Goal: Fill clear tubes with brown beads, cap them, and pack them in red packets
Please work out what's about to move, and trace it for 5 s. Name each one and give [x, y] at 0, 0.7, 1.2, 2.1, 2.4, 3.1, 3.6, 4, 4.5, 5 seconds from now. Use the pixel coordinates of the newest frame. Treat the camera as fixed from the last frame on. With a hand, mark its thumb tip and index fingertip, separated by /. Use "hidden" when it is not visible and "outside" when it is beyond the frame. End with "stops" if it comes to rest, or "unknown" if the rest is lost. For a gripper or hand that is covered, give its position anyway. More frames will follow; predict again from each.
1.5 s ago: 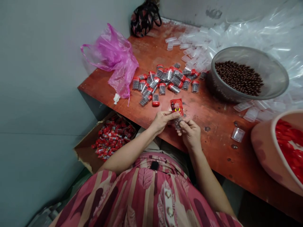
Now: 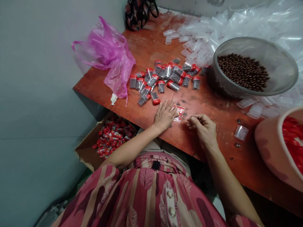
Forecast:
red-capped clear tube of beads: [204, 71] [204, 71] [199, 84] [189, 112] [187, 115] [180, 133] [178, 129] [178, 127] [178, 123] [175, 122]
red printed packet: [178, 113] [176, 109] [168, 111] [169, 114] [177, 117] [169, 113] [176, 114] [177, 113] [177, 112] [174, 113]
left hand: [177, 115]/[178, 108] [177, 113]/[175, 119] [170, 110]/[167, 117] [170, 113]/[168, 118] [178, 123]/[175, 128] [170, 112]/[169, 116] [178, 117]/[177, 117] [180, 120]/[180, 122] stops
right hand: [191, 118]/[191, 118] [177, 108]/[178, 104] [199, 69]/[199, 70] [191, 117]/[188, 115] [187, 120]/[186, 117] [180, 137]/[181, 134] [179, 132]/[180, 130] [179, 130]/[179, 128] [178, 128]/[180, 127] [177, 128]/[180, 125]

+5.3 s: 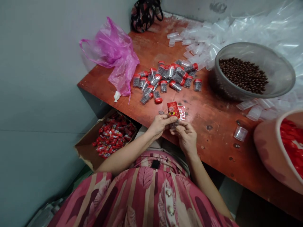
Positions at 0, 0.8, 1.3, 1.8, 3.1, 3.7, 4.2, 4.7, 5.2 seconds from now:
red-capped clear tube of beads: [175, 86] [175, 86] [175, 86] [175, 86] [174, 111] [175, 117] [175, 118] [172, 116] hidden
red printed packet: hidden [179, 112] [179, 112] [183, 110] [160, 104] [171, 104] [174, 106] [170, 109] hidden
left hand: [178, 117]/[176, 120] [144, 127]/[147, 125] [180, 115]/[182, 111] [182, 116]/[183, 109] [160, 101]/[160, 103] [176, 105]/[174, 110] [181, 112]/[178, 117] [177, 114]/[175, 117] [143, 122]/[149, 116]
right hand: [176, 126]/[178, 123] [174, 123]/[174, 125] [189, 121]/[189, 125] [186, 109]/[191, 104] [175, 111]/[174, 112] [177, 119]/[176, 118] [178, 118]/[177, 118] [176, 121]/[178, 119] [187, 116]/[186, 116]

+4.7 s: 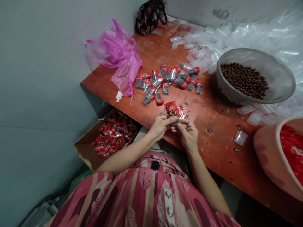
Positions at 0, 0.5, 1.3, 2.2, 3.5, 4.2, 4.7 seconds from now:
red-capped clear tube of beads: [199, 88] [199, 88] [199, 88] [200, 90] [184, 113] [181, 129] [182, 127]
red printed packet: hidden [179, 114] [185, 112] [169, 109] [177, 117] [174, 113] [181, 112]
left hand: [179, 117]/[176, 119] [145, 124]/[151, 118] [182, 118]/[184, 112] [172, 107]/[169, 113] [182, 119]/[177, 124] [177, 109]/[174, 115] [185, 118]/[183, 119]
right hand: [178, 123]/[179, 121] [188, 118]/[187, 119] [187, 113]/[190, 109] [197, 93]/[200, 94] [183, 113]/[185, 114] [180, 128]/[182, 129] [181, 126]/[184, 127]

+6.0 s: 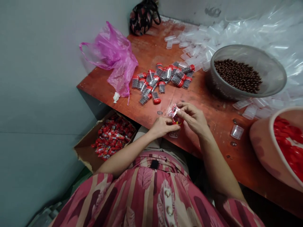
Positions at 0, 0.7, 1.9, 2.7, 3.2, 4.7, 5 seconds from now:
red-capped clear tube of beads: [174, 128] [170, 117] hidden hidden hidden hidden hidden
red printed packet: [176, 117] [169, 110] hidden hidden hidden hidden hidden
red-capped clear tube of beads: [178, 81] [178, 81] [178, 81] [178, 81] [178, 81] [171, 116] [172, 117]
red printed packet: hidden hidden [177, 112] [180, 108] [169, 109] [162, 106] [166, 105]
left hand: [181, 128]/[173, 131] [173, 115]/[172, 118] [172, 120]/[172, 111] [179, 113]/[182, 109] [172, 109]/[169, 117] [163, 103]/[163, 106] [168, 103]/[168, 107]
right hand: [179, 110]/[180, 111] [182, 114]/[183, 110] [187, 115]/[187, 117] [183, 109]/[187, 105] [177, 89]/[178, 89] [173, 121]/[174, 119] [174, 121]/[175, 119]

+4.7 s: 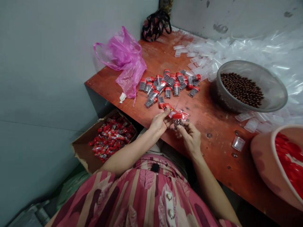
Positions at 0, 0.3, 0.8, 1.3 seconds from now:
red printed packet: [168, 111] [172, 110] [177, 109] [176, 111]
left hand: [169, 108]/[169, 111] [174, 109]/[174, 112] [183, 114]/[180, 117] [183, 117]/[180, 119]

